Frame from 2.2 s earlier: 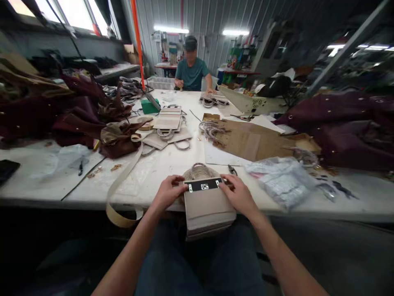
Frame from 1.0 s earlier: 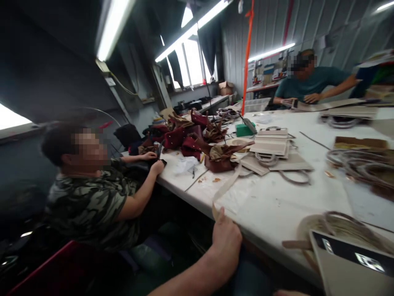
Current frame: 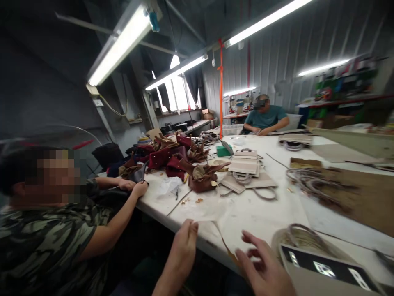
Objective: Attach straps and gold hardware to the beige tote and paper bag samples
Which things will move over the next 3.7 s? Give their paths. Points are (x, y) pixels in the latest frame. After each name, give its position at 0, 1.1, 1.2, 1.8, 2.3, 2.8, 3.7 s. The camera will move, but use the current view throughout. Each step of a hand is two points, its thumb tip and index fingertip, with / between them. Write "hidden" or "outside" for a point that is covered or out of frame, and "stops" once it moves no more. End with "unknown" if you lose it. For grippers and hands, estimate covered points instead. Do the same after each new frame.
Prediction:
long beige tape strip: (212, 224) (230, 239) (229, 239) (232, 244) (235, 227) (234, 228) (245, 230)
left hand: (199, 222)/(202, 232) (274, 265)/(282, 279) (275, 262)/(283, 283) (302, 280)/outside (311, 251)/(303, 261) (305, 252)/(300, 258) (316, 244)/(313, 258)
right hand: (240, 241)/(240, 231) (271, 272)/outside (278, 282)/outside (341, 290)/(342, 295) (342, 262)/(343, 270) (340, 265)/(338, 272) (322, 260)/(325, 272)

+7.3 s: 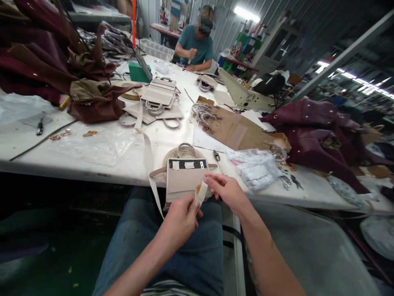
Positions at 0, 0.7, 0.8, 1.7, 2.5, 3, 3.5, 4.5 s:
long beige tape strip: (152, 181) (154, 182) (154, 182) (162, 183) (163, 182) (161, 183) (121, 184) (80, 166)
left hand: (199, 200)/(200, 214) (200, 205)/(198, 200) (203, 203)/(199, 189) (209, 180)/(214, 192) (209, 181)/(215, 189) (220, 186)/(225, 198) (174, 207)/(166, 222) (98, 173)/(94, 191)
right hand: (205, 180)/(204, 176) (202, 186)/(203, 190) (201, 187)/(203, 192) (204, 161)/(205, 164) (205, 166)/(200, 167) (203, 166)/(203, 171) (201, 160)/(203, 162) (207, 183)/(213, 182)

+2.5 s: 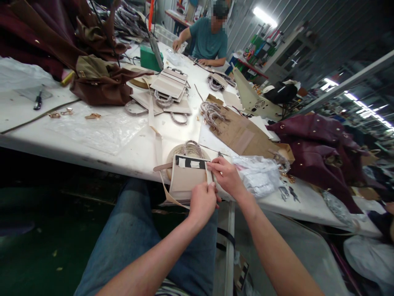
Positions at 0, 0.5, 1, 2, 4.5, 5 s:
beige tote panel with handles: (188, 178) (188, 178) (193, 180) (195, 180) (174, 80) (174, 80)
long beige tape strip: (162, 177) (160, 178) (119, 174) (77, 149) (103, 151) (103, 151)
brown bag panel with handles: (241, 136) (241, 136) hidden hidden (244, 134) (287, 109)
left hand: (213, 183)/(218, 192) (224, 189)/(228, 202) (179, 207)/(167, 220) (99, 160)/(92, 179) unknown
right hand: (210, 167)/(205, 167) (209, 166)/(207, 171) (207, 160)/(208, 163) (211, 185)/(215, 183) (244, 142)/(251, 129) (292, 82)/(304, 94)

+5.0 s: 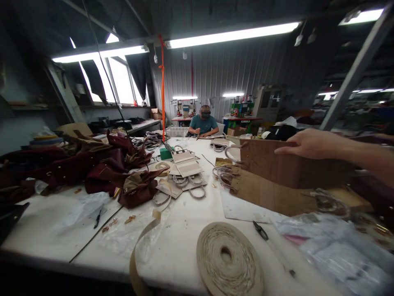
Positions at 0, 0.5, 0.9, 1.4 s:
brown bag panel with handles: (292, 164) outside outside outside
right hand: (275, 148)/(296, 150) outside outside (242, 267)/(251, 248)

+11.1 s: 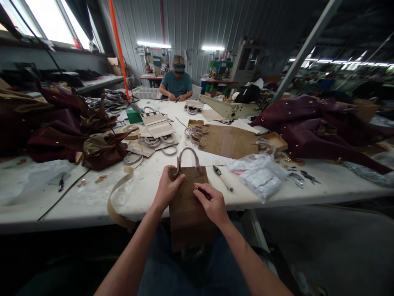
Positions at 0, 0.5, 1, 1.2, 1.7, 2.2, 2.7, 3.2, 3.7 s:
small gold hardware clasp: (196, 187) (191, 178) (189, 180) (188, 181) (187, 182) (187, 182) (190, 181) (192, 181) (191, 178)
left hand: (183, 176)/(177, 170) (184, 182)/(182, 177) (183, 183)/(180, 178) (183, 183)/(180, 179) (183, 183)/(181, 179) (184, 182)/(180, 180) (186, 182)/(182, 177) (193, 181)/(191, 177) (190, 175)/(185, 175)
right hand: (196, 191)/(194, 186) (193, 180)/(189, 178) (193, 181)/(190, 182) (192, 182)/(190, 185) (190, 182)/(189, 186) (190, 183)/(191, 189) (194, 180)/(190, 174) (194, 182)/(196, 177) (194, 176)/(197, 162)

